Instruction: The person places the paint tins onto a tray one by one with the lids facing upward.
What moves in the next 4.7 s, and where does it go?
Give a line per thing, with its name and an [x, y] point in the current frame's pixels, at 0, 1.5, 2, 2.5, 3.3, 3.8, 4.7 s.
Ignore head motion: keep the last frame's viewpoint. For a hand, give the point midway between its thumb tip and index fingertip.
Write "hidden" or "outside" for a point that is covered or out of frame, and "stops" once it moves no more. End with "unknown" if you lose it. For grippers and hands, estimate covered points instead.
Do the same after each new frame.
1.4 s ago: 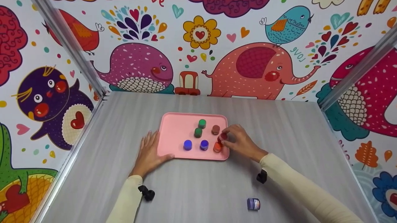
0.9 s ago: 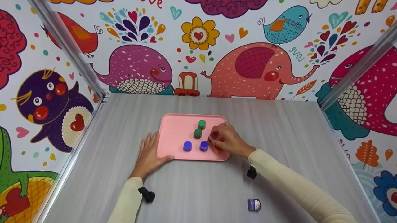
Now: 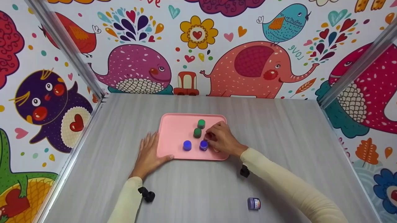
purple paint tin: [254, 203] [254, 203] [254, 203] [254, 203] [259, 195] [261, 190] [255, 163]
right hand: [206, 140] [239, 155] [244, 173] [246, 194] [247, 199] [257, 194] [252, 167]

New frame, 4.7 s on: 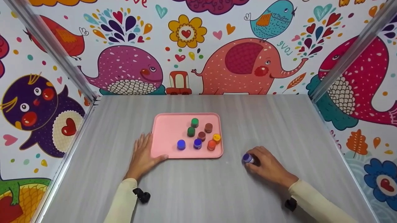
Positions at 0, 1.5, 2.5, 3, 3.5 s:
purple paint tin: [249, 159] [223, 131] [214, 123] stops
right hand: [246, 163] [220, 137] [211, 127] [212, 123] [215, 124]

